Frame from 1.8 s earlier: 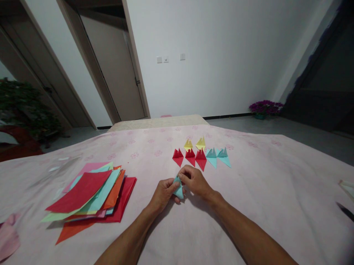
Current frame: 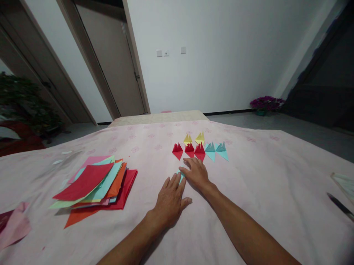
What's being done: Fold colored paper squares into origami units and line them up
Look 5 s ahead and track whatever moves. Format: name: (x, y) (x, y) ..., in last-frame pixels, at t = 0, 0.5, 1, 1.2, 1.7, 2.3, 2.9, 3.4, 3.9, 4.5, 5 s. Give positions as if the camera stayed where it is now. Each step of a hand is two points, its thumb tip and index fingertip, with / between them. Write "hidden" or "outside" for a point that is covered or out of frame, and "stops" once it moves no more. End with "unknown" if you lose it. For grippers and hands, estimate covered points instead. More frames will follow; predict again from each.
light blue origami paper: (181, 177) (179, 178) (180, 176) (180, 177) (179, 171) (178, 170) (180, 171) (182, 178) (177, 174) (177, 173) (179, 176)
left hand: (190, 199)/(186, 178) (187, 209)/(184, 187) (174, 179)/(172, 173) (176, 182)/(173, 172) (167, 172)/(167, 166) (172, 172)/(168, 168) (176, 175)/(175, 172) (182, 181)/(178, 182) (177, 177)/(173, 178) (178, 177)/(175, 172) (180, 179)/(180, 180)
right hand: (181, 167)/(183, 161) (182, 166)/(184, 160) (191, 168)/(186, 163) (191, 176)/(186, 169) (184, 175)/(184, 165) (187, 172)/(189, 167) (184, 176)/(185, 174) (181, 180)/(185, 178) (182, 177)/(177, 175) (180, 177)/(181, 175) (180, 177)/(182, 180)

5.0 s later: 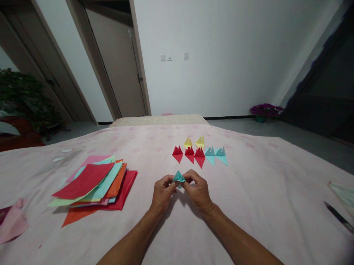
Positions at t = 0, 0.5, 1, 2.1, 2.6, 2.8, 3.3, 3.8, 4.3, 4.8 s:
light blue origami paper: (179, 178) (180, 180) (183, 188) (181, 181) (183, 184) (183, 183) (181, 180) (174, 190) (176, 196) (176, 192)
left hand: (180, 181)/(179, 183) (180, 181)/(180, 181) (182, 187)/(182, 188) (182, 183)/(180, 184) (183, 183)/(181, 186) (181, 181)/(181, 185) (179, 185)/(179, 185) (169, 187)/(176, 183) (175, 207)/(181, 191) (169, 219)/(178, 202)
right hand: (180, 180)/(181, 182) (185, 176)/(181, 173) (185, 180)/(184, 176) (181, 180)/(182, 173) (184, 172)/(184, 177) (182, 176)/(179, 172) (182, 175)/(180, 176) (178, 197)/(176, 198) (181, 192)/(175, 184) (186, 189)/(179, 185)

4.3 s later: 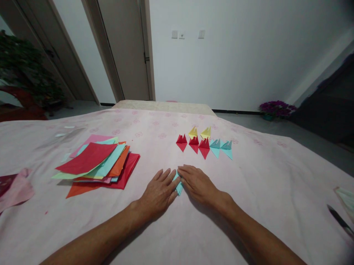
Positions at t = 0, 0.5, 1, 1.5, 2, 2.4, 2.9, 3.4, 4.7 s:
left hand: (177, 193)/(184, 179) (171, 203)/(180, 189) (173, 180)/(177, 176) (174, 181)/(176, 176) (175, 178)/(176, 176) (175, 181)/(176, 176) (175, 175)/(176, 175) (175, 170)/(172, 173) (180, 183)/(182, 170)
right hand: (184, 180)/(178, 172) (189, 177)/(182, 173) (185, 177)/(179, 174) (185, 176)/(179, 174) (185, 176)/(180, 173) (185, 177)/(180, 174) (185, 175)/(180, 174) (185, 172)/(186, 174) (183, 176)/(183, 175)

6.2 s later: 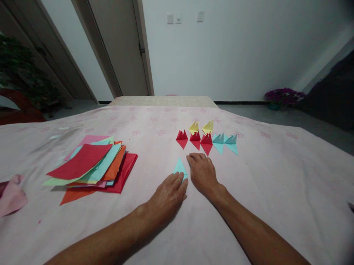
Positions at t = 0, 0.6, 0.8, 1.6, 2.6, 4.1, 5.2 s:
left hand: (185, 194)/(189, 182) (184, 177)/(190, 173) (177, 168)/(181, 162) (171, 172)/(181, 168) (177, 169)/(177, 170) (185, 178)/(187, 163) (174, 170)/(172, 168)
right hand: (193, 165)/(187, 158) (197, 167)/(192, 169) (199, 163)/(193, 159) (189, 168)/(188, 152) (189, 170)/(191, 173) (189, 163)/(186, 161) (181, 169)/(180, 169)

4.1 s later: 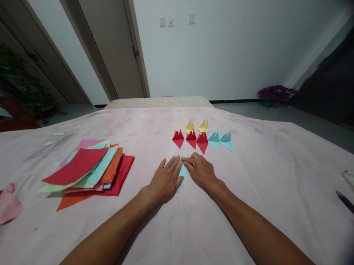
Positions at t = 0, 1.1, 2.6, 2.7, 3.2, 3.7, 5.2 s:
light blue origami paper: (181, 174) (171, 167) (159, 165) (159, 165) (162, 164) (168, 163) (169, 163)
left hand: (181, 177)/(184, 162) (170, 170)/(168, 167) (161, 166)/(160, 166) (162, 167)/(161, 166) (163, 168)/(162, 170) (164, 169)/(166, 168) (167, 172)/(167, 166)
right hand: (186, 162)/(183, 160) (177, 168)/(176, 168) (170, 166)/(173, 168) (171, 166)/(173, 169) (171, 166)/(172, 169) (173, 165)/(173, 167) (171, 166)/(170, 166)

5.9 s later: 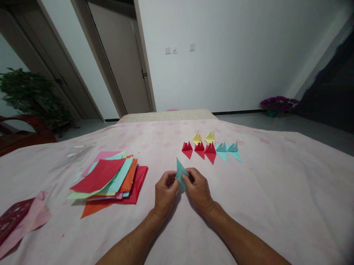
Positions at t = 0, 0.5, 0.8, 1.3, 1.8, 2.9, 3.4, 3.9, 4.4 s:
light blue origami paper: (181, 174) (178, 176) (179, 175) (179, 180) (181, 180) (184, 183) (182, 183) (183, 185) (183, 187)
left hand: (180, 179)/(179, 176) (179, 177)/(176, 177) (178, 176)/(175, 174) (179, 175)/(176, 172) (181, 178)/(175, 179) (185, 178)/(180, 182) (179, 179)/(176, 182) (181, 183)/(186, 174) (184, 185)/(185, 170)
right hand: (184, 175)/(182, 175) (181, 178)/(178, 177) (181, 177)/(179, 177) (180, 178)/(180, 179) (182, 177)/(181, 176) (188, 165)/(184, 165) (188, 178)/(184, 167) (187, 178)/(186, 173) (187, 180)/(187, 180)

